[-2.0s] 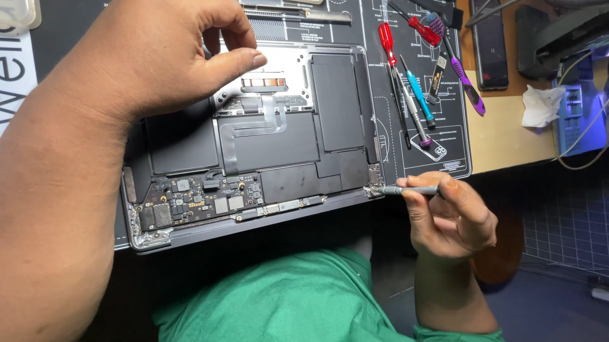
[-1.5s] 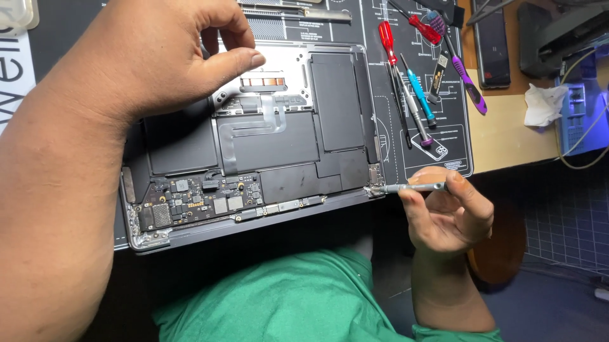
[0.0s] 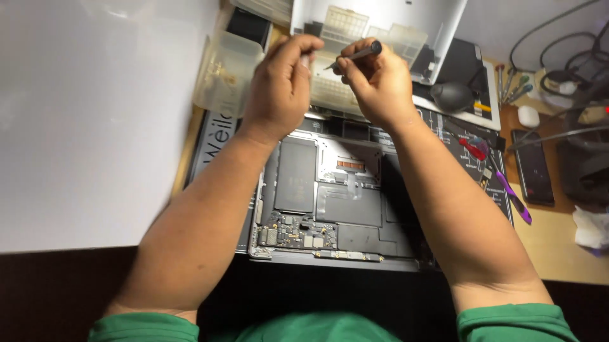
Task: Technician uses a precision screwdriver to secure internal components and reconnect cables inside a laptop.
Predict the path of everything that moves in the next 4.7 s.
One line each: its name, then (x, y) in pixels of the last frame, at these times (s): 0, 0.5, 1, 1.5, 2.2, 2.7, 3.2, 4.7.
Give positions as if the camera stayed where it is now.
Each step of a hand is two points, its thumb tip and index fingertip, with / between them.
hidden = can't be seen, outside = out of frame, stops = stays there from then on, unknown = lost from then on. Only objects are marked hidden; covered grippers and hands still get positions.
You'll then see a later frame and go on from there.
silver precision screwdriver with black cap: (356, 55) (368, 56) (409, 100) (406, 114) (408, 114) (521, 213) (479, 275) (466, 264)
left hand: (301, 59)/(319, 43) (325, 86)/(324, 54) (360, 118)/(365, 116) (356, 127)/(362, 127) (359, 125)/(365, 119) (359, 151)/(363, 139) (352, 157)/(358, 144) (356, 152)/(358, 143)
right hand: (340, 62)/(345, 61) (353, 55)/(356, 51) (403, 99)/(401, 95) (398, 113)/(396, 109) (399, 112)/(396, 110) (505, 216)/(504, 206) (469, 275)/(471, 268) (446, 274)/(491, 259)

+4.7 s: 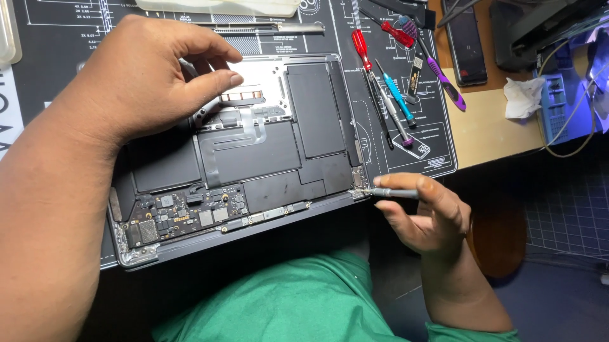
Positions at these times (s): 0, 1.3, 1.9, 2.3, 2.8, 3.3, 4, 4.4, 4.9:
left hand: (235, 79)/(236, 65) (214, 50)/(223, 45) (218, 55)/(225, 48) (220, 56)/(223, 52) stops
right hand: (380, 206)/(423, 185) (394, 199)/(428, 180) (395, 192)/(426, 179) (398, 197)/(424, 181) (393, 188)/(426, 184) (395, 195)/(426, 187) (395, 192)/(424, 181) (387, 196)/(423, 179) (387, 190)/(421, 179)

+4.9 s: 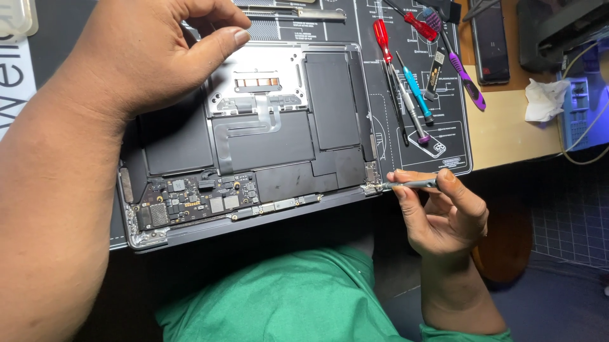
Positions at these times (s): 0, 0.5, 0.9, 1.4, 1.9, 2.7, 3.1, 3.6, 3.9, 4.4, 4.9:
silver precision screwdriver with black cap: (411, 184) (410, 184) (411, 184) (435, 162) (397, 121) (402, 120) (402, 120) (406, 119) (411, 103) (420, 103) (420, 103)
silver screwdriver with purple cap: (410, 108) (410, 108) (410, 108) (410, 108) (410, 108) (410, 108) (410, 108) (410, 108) (421, 93) (425, 102) (425, 102)
black tweezers: (397, 105) (397, 105) (397, 105) (397, 105) (397, 105) (397, 105) (397, 105) (397, 105) (402, 88) (417, 100) (417, 100)
blue screwdriver: (415, 90) (415, 90) (415, 90) (415, 90) (415, 90) (415, 90) (415, 90) (415, 90) (421, 81) (435, 87) (435, 87)
left hand: (236, 39)/(242, 37) (239, 39)/(244, 35) (238, 39)/(243, 35) (235, 22)/(239, 17) (106, 240)/(106, 207) (170, 240)/(151, 240) (163, 244)/(148, 257) (160, 241)/(139, 264) (161, 241)/(147, 242) (160, 242)/(146, 242) (161, 243)/(141, 230)
right hand: (400, 188)/(440, 178) (400, 188)/(438, 178) (400, 189)/(439, 179) (430, 168)/(498, 138) (397, 126)/(402, 120) (418, 149)/(421, 156) (377, 217)/(385, 212) (414, 133)/(420, 128) (438, 106)/(441, 108) (424, 130)/(426, 136) (348, 218)/(351, 192)

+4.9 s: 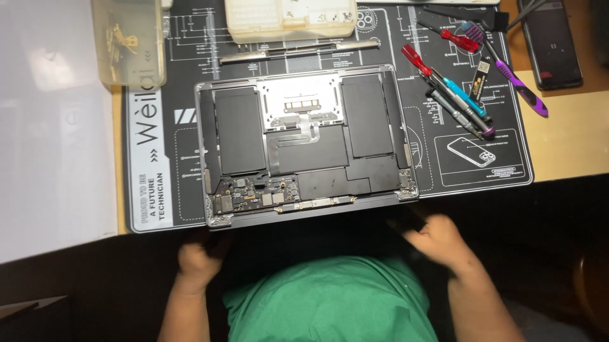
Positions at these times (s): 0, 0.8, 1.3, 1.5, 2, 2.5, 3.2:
gray MacBook laptop: (305, 147) (315, 157) (341, 211) (342, 144) (307, 46) (303, 31) (300, 26)
left hand: (230, 238)/(217, 226) (229, 259)/(216, 255) (166, 229)/(172, 203) (117, 144)/(147, 120) (155, 51)/(159, 44) (186, 57)/(151, 37) (207, 58)/(158, 8)
right hand: (394, 228)/(400, 204) (411, 233)/(410, 215) (511, 182)/(518, 166) (553, 107)/(548, 106) (454, 37)/(463, 36) (445, 26)/(456, 23) (421, 30)/outside

